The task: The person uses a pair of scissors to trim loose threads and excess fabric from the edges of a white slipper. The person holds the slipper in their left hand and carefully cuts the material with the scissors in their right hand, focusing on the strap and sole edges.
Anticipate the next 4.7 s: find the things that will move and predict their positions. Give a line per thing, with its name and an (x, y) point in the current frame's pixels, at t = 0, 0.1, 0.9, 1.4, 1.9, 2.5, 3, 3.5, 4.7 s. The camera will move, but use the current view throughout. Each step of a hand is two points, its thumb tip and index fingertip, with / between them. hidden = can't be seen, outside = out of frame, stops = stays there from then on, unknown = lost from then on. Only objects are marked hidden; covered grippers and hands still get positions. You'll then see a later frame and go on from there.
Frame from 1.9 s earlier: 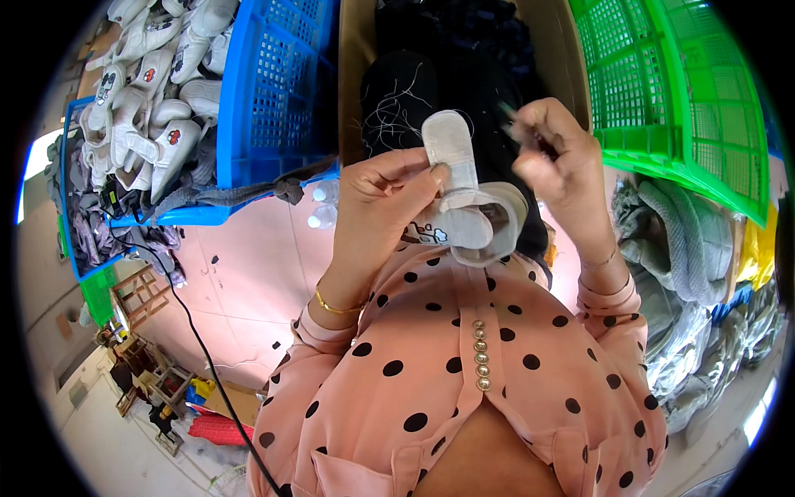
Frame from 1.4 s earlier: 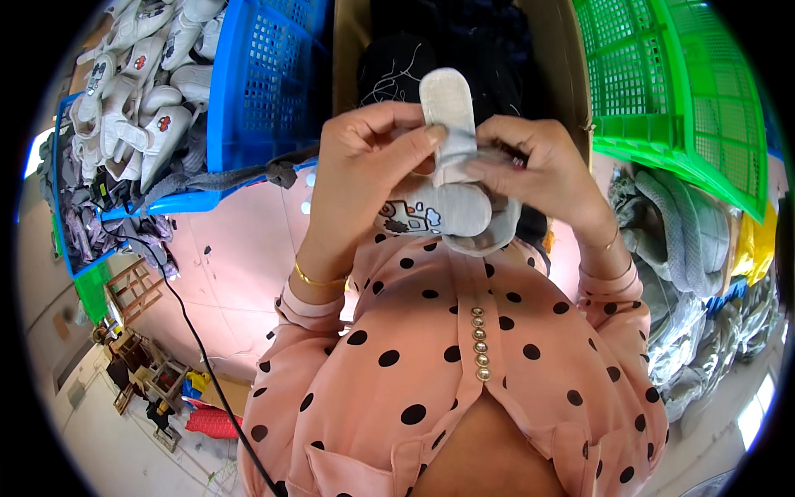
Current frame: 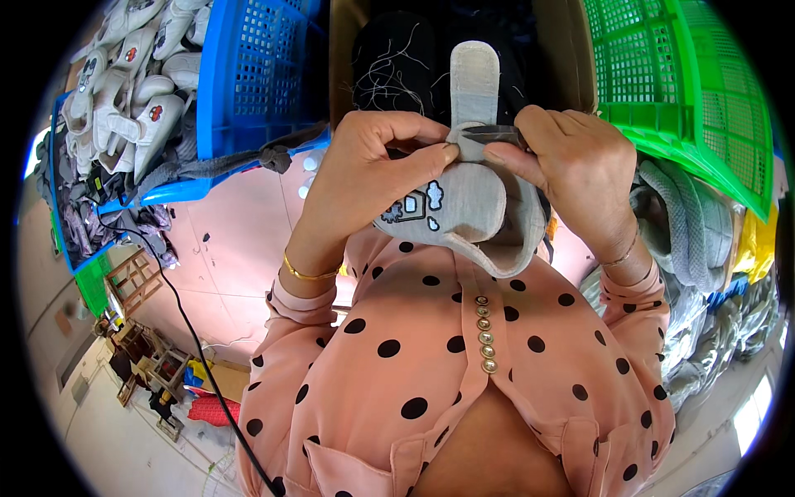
white child's slipper with tractor print: (460, 202) (460, 203) (464, 197) (481, 193) (477, 182) (479, 187) (466, 178) (468, 184) (470, 94)
small metal thread scissors: (494, 134) (495, 134) (494, 128) (530, 95) (532, 88) (534, 79) (493, 117) (487, 121) (560, 110)
right hand: (493, 154)/(543, 148) (493, 154)/(544, 149) (489, 152)/(531, 139) (495, 110)/(477, 119) (497, 100)/(476, 113) (501, 92)/(480, 115) (486, 139)/(536, 129) (489, 135)/(534, 127) (540, 115)/(541, 138)

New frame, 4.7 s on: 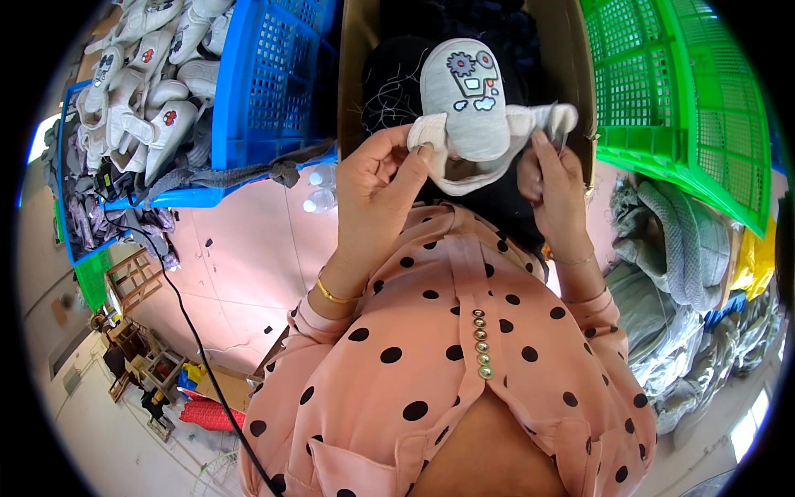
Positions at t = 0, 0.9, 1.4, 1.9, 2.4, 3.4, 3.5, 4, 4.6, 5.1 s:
white child's slipper with tractor print: (470, 122) (460, 248) (464, 247) stops
small metal thread scissors: (555, 137) (495, 204) (480, 211) (477, 213) (477, 212) (489, 202) (489, 202) (490, 208) (483, 213) (500, 186)
left hand: (428, 157)/(426, 130) (445, 221)/(451, 218) (441, 220)/(447, 216) (443, 219)/(449, 215) (442, 223)/(449, 218) (441, 205)/(443, 200) (452, 213)/(453, 212) (438, 217)/(446, 213) (440, 217)/(447, 215) (435, 221)/(445, 216)
right hand: (536, 142)/(536, 163) (468, 214)/(471, 207) (479, 227)/(505, 207) (475, 227)/(499, 208) (476, 225)/(497, 208) (474, 212)/(474, 209) (472, 213)/(474, 208) (479, 226)/(507, 200) (475, 230)/(506, 210) (483, 216)/(498, 198)

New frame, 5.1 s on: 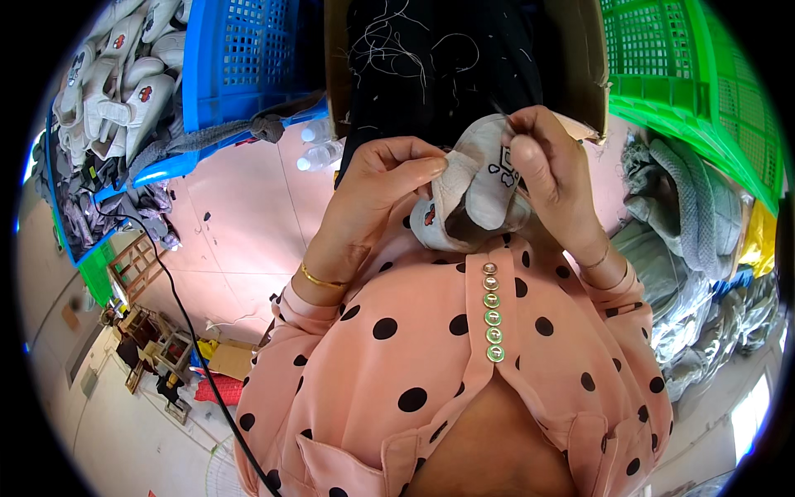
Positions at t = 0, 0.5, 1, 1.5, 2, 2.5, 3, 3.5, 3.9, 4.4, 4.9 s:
white child's slipper with tractor print: (472, 189) (472, 191) (474, 194) (475, 191) (472, 112) (454, 119) (460, 94) (489, 29) (488, 9) (461, 16) (473, 111)
small metal thread scissors: (509, 121) (484, 154) (485, 154) (497, 123) (514, 124) (555, 116) (580, 90) (587, 106) (620, 98) (548, 104) (557, 109)
left hand: (435, 163)/(446, 158) (437, 157)/(449, 156) (440, 162)/(451, 158) (451, 179)/(457, 163) (449, 161)/(472, 150) (430, 166)/(443, 156) (428, 153)/(438, 143) (464, 46)/outside (353, 26)/(353, 10) (469, 72)/(451, 34) (435, 148)/(461, 140)
right hand: (492, 154)/(508, 136) (487, 172)/(524, 156) (489, 169)/(522, 154) (496, 138)/(496, 118) (488, 136)/(488, 155) (524, 114)/(519, 127) (527, 104)/(525, 68) (528, 71)/(543, 26) (562, 56)/(593, 28) (517, 88)/(510, 101) (523, 108)/(537, 74)

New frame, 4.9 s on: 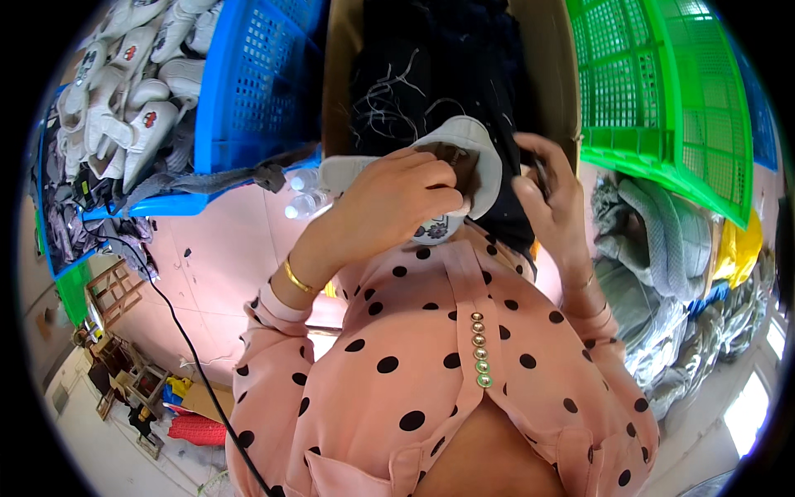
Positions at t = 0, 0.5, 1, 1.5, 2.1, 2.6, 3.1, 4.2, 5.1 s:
white child's slipper with tractor print: (465, 178) (471, 189) (466, 186) (451, 202) (448, 214) (456, 217) (458, 216) (458, 221) (458, 209)
small metal thread scissors: (537, 174) (498, 165) (494, 160) (494, 160) (500, 180) (487, 173) (488, 171) (485, 177) (511, 165)
left hand: (429, 210)/(454, 204) (455, 206)/(469, 189) (454, 203)/(455, 198) (457, 182)/(456, 171) (456, 187)/(457, 180) (462, 189)/(463, 182) (465, 187)/(466, 180) (467, 191)/(464, 183) (431, 137)/(445, 123)
right hand: (508, 175)/(521, 142) (493, 174)/(496, 160) (495, 173)/(506, 173) (490, 173)/(501, 171) (505, 190)/(533, 177) (521, 180)/(521, 178) (521, 180)/(521, 180) (521, 182)/(518, 182) (506, 176)/(516, 176)

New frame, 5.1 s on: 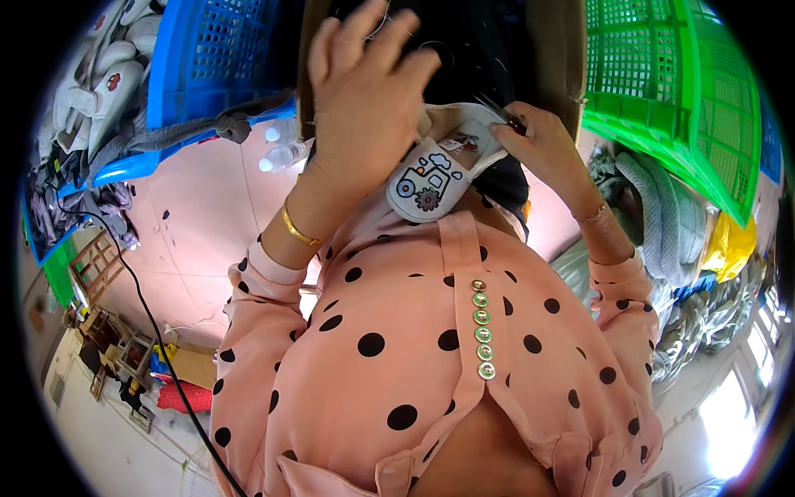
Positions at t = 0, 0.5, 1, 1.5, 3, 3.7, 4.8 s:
white child's slipper with tractor print: (442, 162) (449, 170) (445, 172) (443, 173) (464, 178) (455, 186) (453, 187)
small metal thread scissors: (504, 117) (491, 105) (488, 107) (488, 108) (519, 146) (512, 136) hidden
left hand: (413, 77)/(430, 62) (445, 129)/(461, 128) (440, 137)/(461, 132) (443, 137)/(457, 132) (464, 142)/(469, 132) (469, 139)/(465, 133) (470, 137)/(470, 134)
right hand: (498, 128)/(510, 129) (497, 122)/(503, 121) (493, 122)/(500, 122) (491, 124)/(499, 123) (521, 157)/(540, 140) (551, 153)/(549, 139) (512, 155)/(514, 154)

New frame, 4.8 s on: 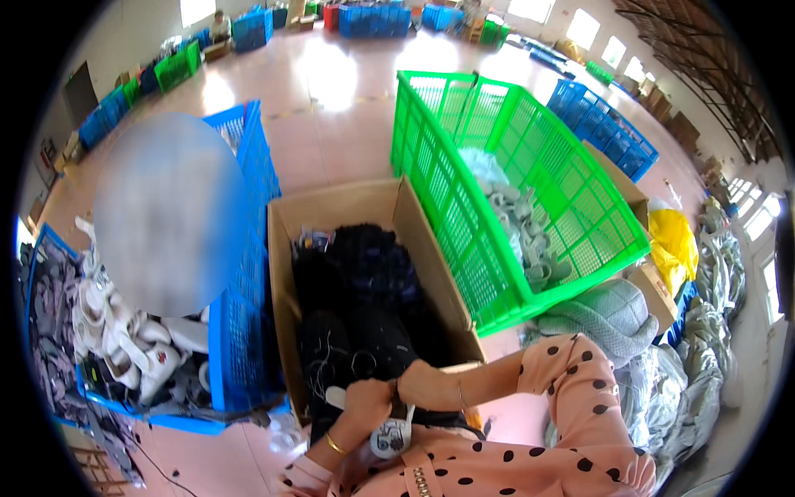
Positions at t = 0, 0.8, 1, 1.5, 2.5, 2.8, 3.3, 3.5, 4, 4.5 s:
white child's slipper with tractor print: (393, 427) (395, 408) (393, 404) (393, 402) (373, 364) (376, 394) (385, 399) (387, 400) (384, 402) (380, 405)
small metal thread scissors: hidden (425, 386) (417, 379) (411, 383) (406, 376) (405, 374) (413, 401) (408, 400) stops
left hand: (387, 398)/(388, 397) (374, 401)/(374, 398) (366, 393)/(367, 387) (400, 425)/(397, 413) (389, 409)/(387, 402) (390, 423)/(393, 413) (395, 434)/(403, 416) (398, 435)/(405, 417) (395, 436)/(404, 418) (391, 439)/(400, 421)
right hand: (416, 395)/(417, 394) (406, 396)/(416, 383) (411, 396)/(412, 377) (410, 396)/(398, 374) (417, 377)/(406, 355) (407, 387)/(414, 372) (419, 410)/(437, 401) (420, 408)/(435, 402) (434, 408)/(435, 407) (420, 409)/(433, 401)

